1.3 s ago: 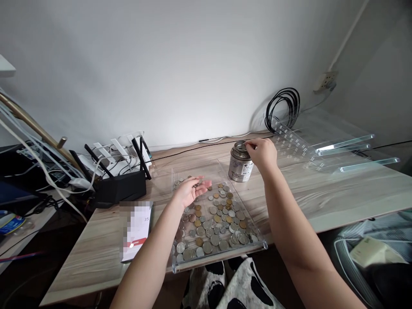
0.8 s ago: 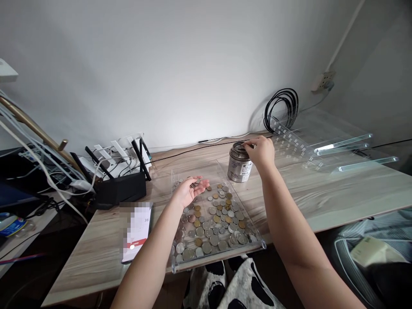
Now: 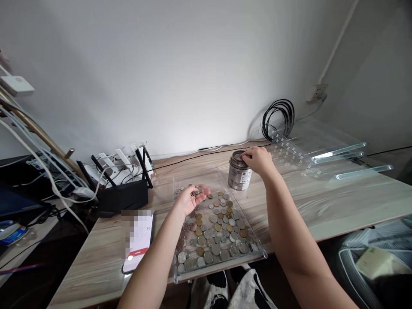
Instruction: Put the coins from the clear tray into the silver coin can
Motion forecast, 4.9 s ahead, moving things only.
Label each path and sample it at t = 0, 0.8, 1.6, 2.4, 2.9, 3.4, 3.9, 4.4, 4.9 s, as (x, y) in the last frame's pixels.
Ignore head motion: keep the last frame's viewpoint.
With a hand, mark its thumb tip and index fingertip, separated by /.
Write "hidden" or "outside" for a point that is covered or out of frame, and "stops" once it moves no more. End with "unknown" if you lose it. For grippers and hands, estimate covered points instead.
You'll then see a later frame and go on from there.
left hand: (199, 190)/(204, 186) (200, 191)/(205, 186) (200, 189)/(205, 186) (197, 186)/(199, 185) (199, 191)/(203, 185) (196, 186)/(202, 184) (193, 182)/(197, 184) (195, 187)/(200, 184) (195, 187)/(200, 184)
right hand: (244, 156)/(242, 157) (240, 154)/(236, 149) (245, 155)/(243, 154) (202, 192)/(196, 194) (244, 151)/(242, 150) (234, 154)/(231, 150) (200, 192)/(196, 195) (246, 154)/(244, 153) (241, 156)/(241, 157)

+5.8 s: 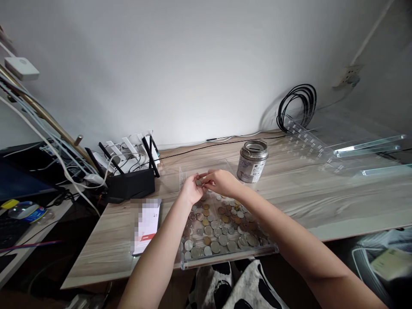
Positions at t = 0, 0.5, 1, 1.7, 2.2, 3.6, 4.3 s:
handful of mixed coins: hidden hidden hidden hidden hidden (203, 228) (209, 240)
left hand: (200, 174)/(206, 173) (202, 178)/(209, 174) (199, 172)/(211, 174) (205, 175)/(210, 175) (191, 194)/(196, 190) (204, 244)/(210, 232) (206, 251)/(212, 248)
right hand: (207, 186)/(203, 187) (233, 153)/(230, 153) (246, 147)/(241, 146) (258, 146)/(256, 146) (214, 186)/(210, 184) (227, 248)/(223, 253) (246, 247)/(232, 242)

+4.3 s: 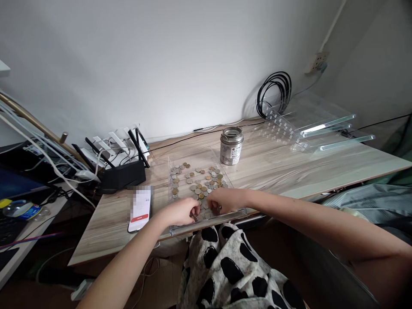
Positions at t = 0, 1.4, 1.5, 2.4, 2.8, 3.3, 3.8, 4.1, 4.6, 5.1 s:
handful of mixed coins: (194, 212) (190, 203) (191, 189) (190, 165) (189, 172) (192, 172) stops
left hand: (191, 220)/(197, 218) (195, 213)/(201, 206) (198, 193)/(200, 186) (190, 164)/(194, 160) (195, 163)/(197, 165) (194, 164)/(199, 167) (193, 166)/(195, 164) (198, 165)/(200, 168) (197, 166)/(200, 168) (194, 166)/(199, 165)
right hand: (223, 213)/(213, 212) (239, 204)/(231, 205) (239, 206)/(232, 205) (227, 125)/(227, 125) (227, 127)/(226, 126) (201, 158)/(198, 159) (236, 131)/(234, 130) (234, 130)/(232, 129) (232, 129)/(231, 128) (215, 142)/(210, 142)

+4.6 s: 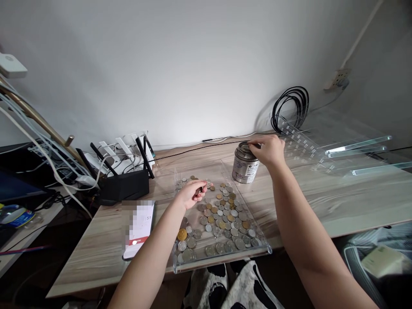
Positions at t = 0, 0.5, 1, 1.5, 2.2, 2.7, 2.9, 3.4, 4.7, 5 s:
left hand: (207, 183)/(211, 185) (203, 182)/(209, 182) (204, 184)/(207, 179) (205, 180)/(208, 179) (205, 183)/(208, 180) (206, 180)/(207, 171) (206, 179)/(211, 176) (204, 188)/(208, 182) (203, 177)/(209, 186) (209, 181)/(205, 185)
right hand: (249, 144)/(247, 143) (230, 157)/(225, 157) (251, 144)/(247, 140) unknown

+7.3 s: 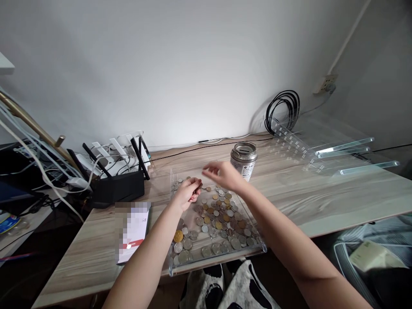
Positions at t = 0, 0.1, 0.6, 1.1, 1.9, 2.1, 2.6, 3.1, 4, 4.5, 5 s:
handful of mixed coins: (196, 190) (194, 190) (195, 188) (197, 189) (195, 187) (195, 185) (195, 186) (200, 181) hidden hidden hidden
small silver coin: hidden hidden hidden hidden (198, 178) (210, 162) (241, 146) hidden hidden hidden hidden
left hand: (203, 181)/(200, 185) (200, 179)/(198, 183) (200, 179)/(203, 174) (199, 185)/(202, 180) (198, 176)/(201, 171) (197, 179)/(201, 175) (201, 183)/(202, 178) (198, 180)/(197, 172) (200, 182)/(204, 181) (196, 182)/(200, 179) (193, 219)/(198, 214)
right hand: (208, 171)/(206, 170) (198, 183)/(197, 181) (201, 179)/(198, 179) (247, 148)/(246, 146) (196, 181)/(197, 183) (214, 161)/(214, 161) (245, 149)/(243, 148) (210, 171)/(208, 170) (242, 147)/(241, 145) (208, 222)/(199, 203) (220, 242)/(206, 226)

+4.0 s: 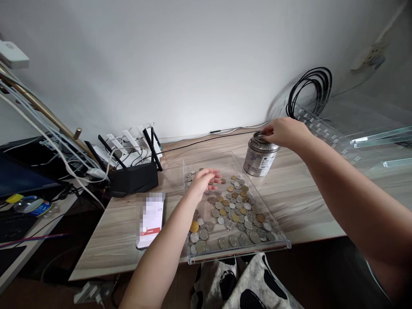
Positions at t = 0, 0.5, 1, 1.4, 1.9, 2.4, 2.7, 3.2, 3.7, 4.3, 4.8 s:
handful of mixed coins: hidden hidden hidden hidden (204, 236) (204, 240) (206, 239) (205, 240) (204, 244) (217, 194) (219, 177)
left hand: (216, 175)/(220, 173) (211, 174)/(215, 171) (210, 212)/(214, 207) (197, 252)/(204, 229) (195, 246)/(205, 241) (192, 248)/(204, 245) (192, 247)/(205, 248) (193, 248)/(208, 252) (188, 251)/(201, 257) (219, 194)/(222, 188) (217, 173)/(222, 173)
right hand: (264, 136)/(262, 134) (224, 215)/(214, 196) (238, 236)/(223, 219) (254, 238)/(237, 223) (261, 236)/(252, 234) (269, 236)/(255, 233) (274, 235)/(261, 239) (273, 234)/(262, 237) (275, 233)/(262, 237) (242, 202)/(236, 199) (225, 164)/(222, 167)

